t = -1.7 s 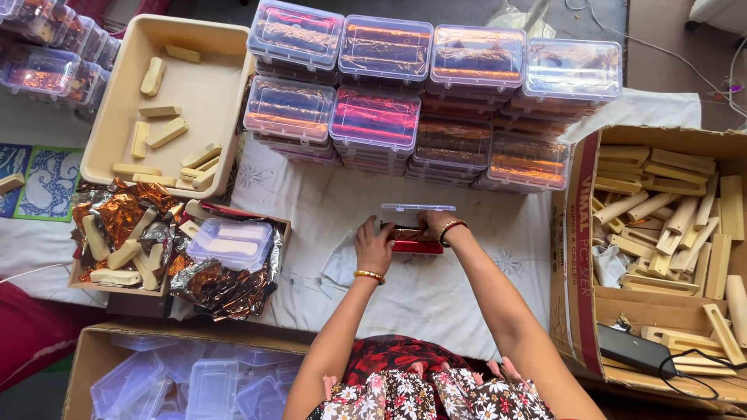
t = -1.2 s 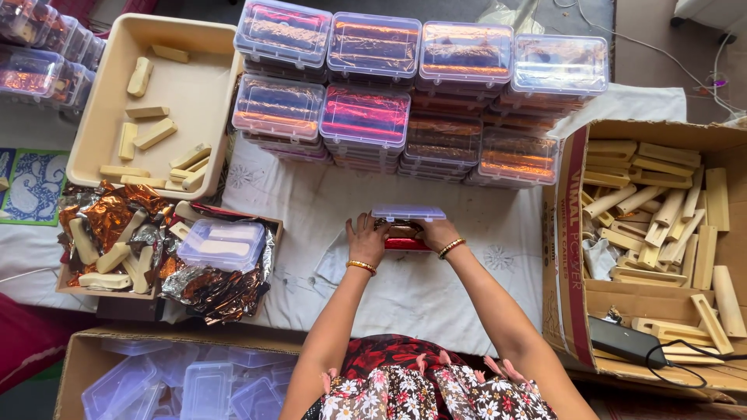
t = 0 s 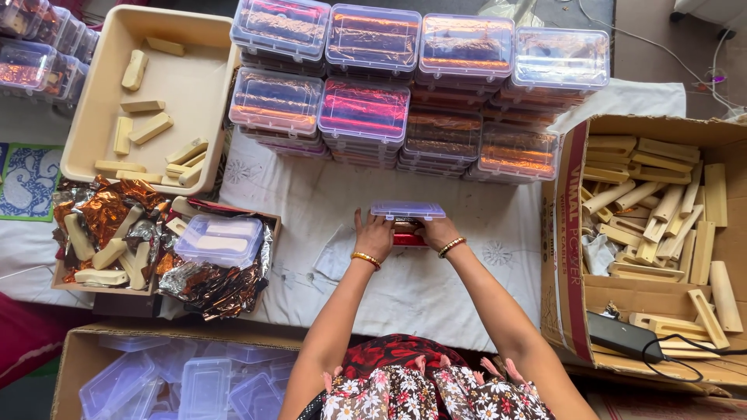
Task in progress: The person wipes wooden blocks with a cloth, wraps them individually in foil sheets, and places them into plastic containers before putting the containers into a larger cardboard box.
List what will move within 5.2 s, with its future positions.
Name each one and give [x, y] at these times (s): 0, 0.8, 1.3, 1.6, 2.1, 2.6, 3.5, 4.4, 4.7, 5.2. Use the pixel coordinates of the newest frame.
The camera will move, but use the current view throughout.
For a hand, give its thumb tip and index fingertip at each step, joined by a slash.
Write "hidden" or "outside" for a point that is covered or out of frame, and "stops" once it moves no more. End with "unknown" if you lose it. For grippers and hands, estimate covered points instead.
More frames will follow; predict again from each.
clear plastic container with hinged lid: [406, 228] [401, 232] [357, 213] [336, 193] stops
white wiping cloth: [335, 253] [335, 253] [335, 253] [338, 269] [338, 263] [330, 251] [363, 230] [345, 243] [360, 245] [360, 271]
grooved wooden block: hidden hidden hidden hidden hidden hidden hidden [677, 176] [621, 194] [427, 268]
grooved wooden block: hidden hidden hidden hidden hidden hidden hidden [646, 181] [566, 189] [442, 244]
left hand: [391, 231]/[391, 219] [362, 243]/[354, 229] [346, 258]/[330, 243] [329, 265]/[323, 251] [330, 268]/[340, 258] [306, 263]/[306, 251] [334, 267]/[326, 241] [341, 264]/[337, 238] [327, 265]/[317, 236] [327, 260]/[327, 258]
right hand: [418, 230]/[411, 213] [428, 242]/[443, 226] [375, 229]/[388, 210] [386, 240]/[386, 220] [418, 268]/[409, 251] [550, 211]/[551, 202] [590, 190]/[632, 182] [618, 193]/[623, 192] [550, 222]/[559, 207] [437, 254]/[453, 233]

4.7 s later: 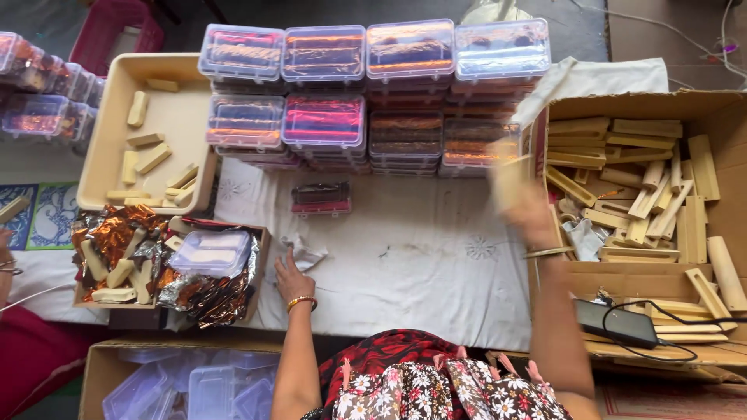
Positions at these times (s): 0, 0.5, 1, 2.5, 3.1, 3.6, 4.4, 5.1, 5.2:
white wiping cloth: [302, 252] [285, 283] [402, 271] [361, 241] [330, 244] [348, 240] [346, 267] [345, 232] [354, 237]
grooved wooden block: [503, 175] [353, 267] [353, 267] [353, 267] [332, 273] [338, 266] [347, 255] stops
grooved wooden block: [517, 175] [415, 243] hidden [388, 269] [367, 268] [367, 266] [385, 257] [375, 262] [374, 259]
left hand: [302, 275]/[289, 249] [298, 270]/[298, 269] [395, 279]/[398, 265] [379, 329]/[395, 303] [366, 315]/[370, 284] [366, 316]/[370, 282] [364, 314]/[370, 279] [367, 310]/[372, 276] [368, 309]/[372, 275]
right hand: [507, 210]/[512, 194] [412, 254]/[425, 232] [438, 249]/[432, 238] [397, 241]/[387, 224] [366, 269]/[348, 235] [368, 256]/[354, 229] [392, 278]/[373, 266] [375, 237]/[355, 223] [375, 244]/[361, 229]

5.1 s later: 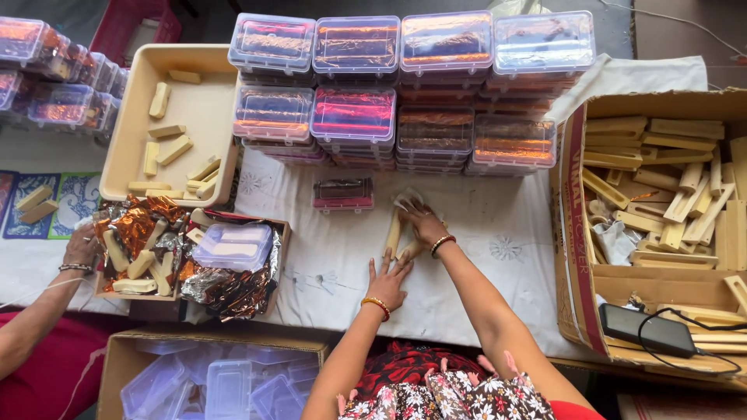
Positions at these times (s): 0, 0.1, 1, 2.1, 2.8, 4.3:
white wiping cloth: [410, 203] [414, 211] [447, 218] [414, 224] [406, 249] [416, 257]
grooved wooden block: [416, 247] [414, 245] [437, 226] [457, 189] [469, 212] [424, 238]
left hand: [405, 294]/[412, 261] [406, 293]/[412, 260] [439, 243]/[436, 229] [406, 222]/[411, 207] [404, 254]/[404, 245] [411, 251]/[407, 265]
right hand: [415, 224]/[396, 208] [413, 232]/[400, 215] [435, 227]/[444, 207] [413, 233]/[408, 217] [472, 232]/[479, 208] [418, 246]/[420, 239]

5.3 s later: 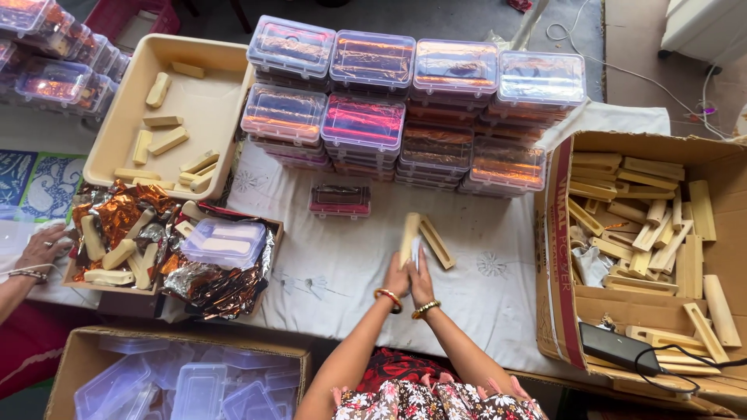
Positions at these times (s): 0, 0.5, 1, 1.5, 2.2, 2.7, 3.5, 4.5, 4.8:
white wiping cloth: [417, 251] [440, 215] [397, 243] [404, 227] [387, 226] [392, 236] [480, 235] stops
grooved wooden block: [409, 238] [412, 235] [384, 240] [415, 289] [385, 241] [383, 234] [393, 261] [392, 254] [389, 247]
grooved wooden block: [437, 243] [437, 243] [437, 243] [437, 243] [437, 243] [437, 243] [426, 237] [394, 259] [390, 252]
left hand: [410, 260]/[403, 256] [412, 250]/[413, 236] [364, 219]/[376, 214] [397, 245]/[392, 229] [382, 236]/[394, 227] [378, 235]/[388, 231] [385, 248]/[382, 240] stops
right hand: [410, 260]/[420, 243] [437, 210]/[440, 212] [396, 255]/[393, 232] [407, 233]/[403, 222] [391, 247]/[388, 229] [396, 259]/[389, 241] [429, 251]/[433, 230] [407, 273]/[397, 243] [403, 261]/[396, 238]

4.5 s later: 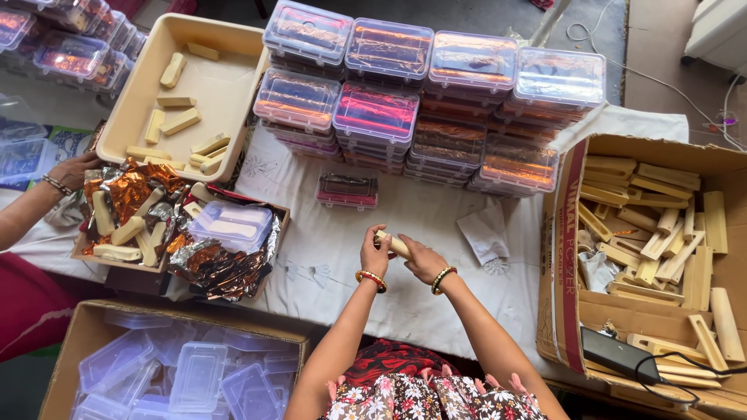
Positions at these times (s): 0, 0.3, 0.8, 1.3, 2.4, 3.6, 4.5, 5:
grooved wooden block: [393, 244] [391, 237] [407, 238] [401, 249] [402, 252] [394, 231] [395, 245] [394, 242]
grooved wooden block: [396, 249] [392, 242] [409, 241] [404, 252] [404, 255] [393, 236] [395, 249] [392, 246]
red and silver foil sheet: hidden hidden hidden hidden [220, 175] [393, 230] [394, 250] [394, 246]
red and silver foil sheet: hidden hidden hidden hidden hidden [383, 249] [306, 233] [244, 241]
left hand: [390, 236]/[386, 225] [388, 234]/[381, 225] [407, 246]/[400, 214] [247, 177]/[223, 170] [195, 180]/[193, 162] [396, 285]/[405, 269] [278, 231]/[277, 226] [248, 252]/[248, 251]
right hand: [408, 264]/[399, 233] [404, 252]/[399, 228] [405, 245]/[408, 231] [406, 253]/[401, 240] [405, 254]/[401, 240] [410, 246]/[402, 227] [415, 254]/[405, 241] [416, 252]/[402, 237]

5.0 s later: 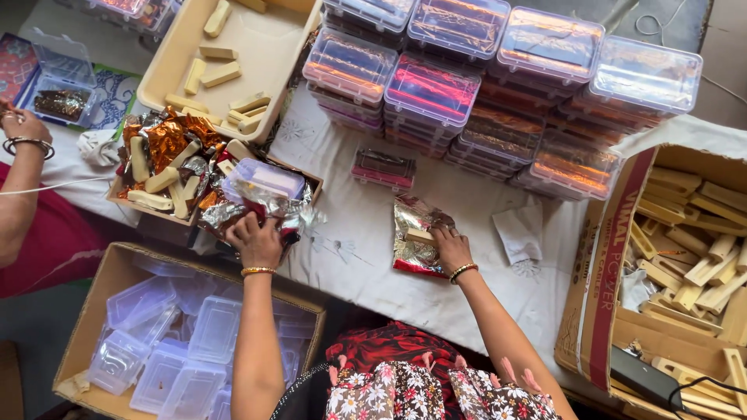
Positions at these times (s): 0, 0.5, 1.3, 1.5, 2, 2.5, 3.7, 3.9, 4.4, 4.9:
grooved wooden block: [421, 234] [421, 237] [421, 236] [421, 236] [419, 242] [415, 245] [430, 249] [431, 246] [444, 227] [427, 222]
grooved wooden block: [420, 239] [420, 242] [420, 241] [420, 241] [418, 247] [415, 250] [430, 255] [431, 251] [443, 233] [426, 227]
red and silver foil sheet: [421, 238] [422, 246] [422, 241] [422, 237] [422, 249] [424, 239] [424, 238] [428, 231] [441, 206] [440, 204]
red and silver foil sheet: [271, 215] [259, 209] [242, 199] [242, 200] [244, 206] [250, 197] stops
left hand: [274, 227]/[274, 225] [264, 221]/[259, 218] [286, 190]/[266, 204] [283, 193]/[264, 205] [281, 220]/[267, 223] [411, 270]/[417, 265] [410, 260]/[412, 257] [412, 257]/[414, 254] [418, 235]/[424, 234] [414, 248]/[424, 244]
right hand: [443, 248]/[430, 230] [443, 251]/[432, 231] [442, 253]/[431, 232] [443, 252]/[431, 232] [441, 252]/[431, 233] [432, 252]/[427, 238] [436, 235]/[443, 222] [436, 228]/[432, 211] [472, 207]/[467, 200] [449, 238]/[446, 225]

